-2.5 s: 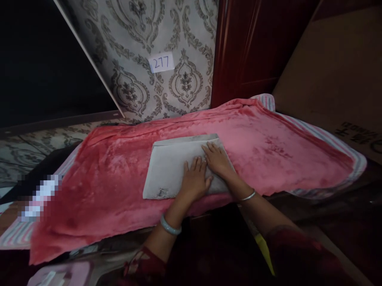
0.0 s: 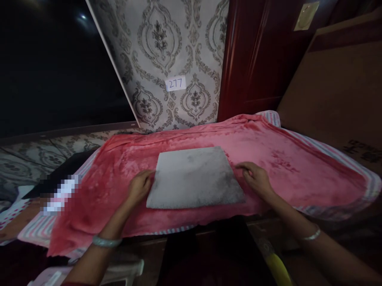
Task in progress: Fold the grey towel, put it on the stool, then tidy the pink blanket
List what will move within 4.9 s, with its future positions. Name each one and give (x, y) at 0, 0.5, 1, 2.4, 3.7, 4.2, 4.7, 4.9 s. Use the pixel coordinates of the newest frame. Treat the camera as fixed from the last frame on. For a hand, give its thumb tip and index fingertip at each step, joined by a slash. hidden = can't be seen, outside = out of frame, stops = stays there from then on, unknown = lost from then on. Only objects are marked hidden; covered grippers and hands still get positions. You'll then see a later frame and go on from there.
left hand: (151, 177)/(158, 172) (196, 164)/(192, 154) (173, 159)/(167, 154) (185, 166)/(180, 157) (182, 165)/(178, 156) (207, 193)/(201, 177) (174, 192)/(168, 179) (174, 191)/(168, 179)
right hand: (240, 170)/(231, 166) (206, 158)/(208, 150) (206, 159)/(207, 151) (228, 145)/(220, 142) unknown

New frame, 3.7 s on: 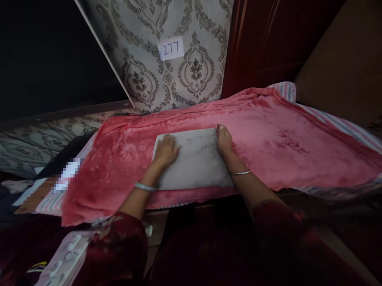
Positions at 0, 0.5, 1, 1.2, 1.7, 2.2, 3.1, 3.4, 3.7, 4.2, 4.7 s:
left hand: (180, 147)/(175, 138) (204, 174)/(199, 158) (171, 173)/(165, 161) (171, 173)/(165, 161) (169, 173)/(165, 161) (180, 154)/(182, 143) (188, 138)/(183, 132) unknown

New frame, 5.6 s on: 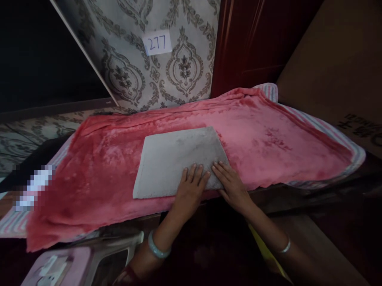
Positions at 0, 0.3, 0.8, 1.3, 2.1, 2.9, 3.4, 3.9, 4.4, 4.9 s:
folded grey towel: (181, 162) (181, 162) (181, 162) (181, 162) (180, 164) (182, 163) (181, 165) (181, 164) (178, 139) (182, 161)
left hand: (201, 187)/(210, 173) (179, 190)/(182, 172) (153, 168)/(151, 158) (184, 146)/(179, 136) (150, 142)/(143, 142) (151, 144)/(144, 140) (153, 144)/(151, 146) unknown
right hand: (220, 186)/(213, 167) (222, 186)/(213, 166) (215, 158)/(213, 141) (192, 139)/(194, 132) (210, 130)/(215, 123) (209, 138)/(210, 137) (209, 141)/(209, 139) (210, 136)/(208, 136) (226, 134)/(221, 131) (219, 144)/(212, 135)

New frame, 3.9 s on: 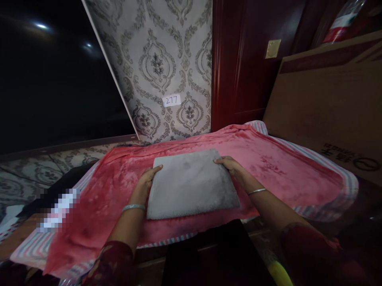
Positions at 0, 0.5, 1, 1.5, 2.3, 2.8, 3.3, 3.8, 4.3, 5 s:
folded grey towel: (190, 184) (189, 163) (191, 182) stops
right hand: (213, 161)/(212, 161) (226, 159)/(222, 157) (222, 168)/(215, 161) (202, 172)/(204, 162) (201, 161)/(203, 154) (203, 160)/(205, 156) (203, 160)/(206, 155) (204, 159)/(206, 153) (206, 192)/(207, 178) (208, 193)/(208, 178)

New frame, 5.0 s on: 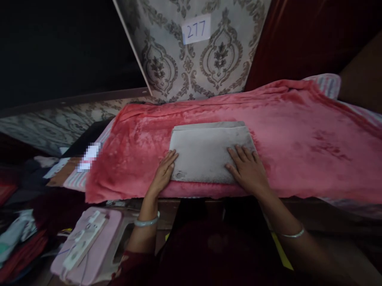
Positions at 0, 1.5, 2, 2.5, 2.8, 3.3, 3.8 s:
left hand: (173, 164)/(178, 154) (179, 176)/(181, 176) (178, 176)/(183, 172) (177, 165)/(184, 158) (196, 161)/(193, 148) (200, 154)/(197, 143) (205, 137)/(202, 127)
right hand: (226, 164)/(228, 148) (226, 164)/(228, 150) (227, 164)/(228, 149) (228, 162)/(228, 149) (227, 163)/(228, 149) (229, 146)/(227, 139) (217, 132)/(221, 124)

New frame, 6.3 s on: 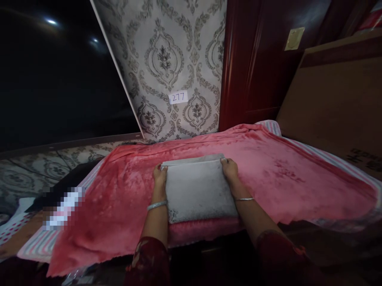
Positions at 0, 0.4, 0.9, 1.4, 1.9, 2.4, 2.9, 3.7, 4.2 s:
folded grey towel: (196, 189) (197, 189) (197, 189) (197, 189) (194, 189) (194, 147) (199, 185) (198, 189) (198, 189)
right hand: (222, 159)/(221, 161) (219, 159)/(220, 150) (209, 165)/(210, 159) (220, 162)/(223, 158) (219, 162)/(217, 161) (230, 132)/(229, 126) (246, 199)/(239, 193) (210, 189)/(211, 176) (213, 183)/(210, 174)

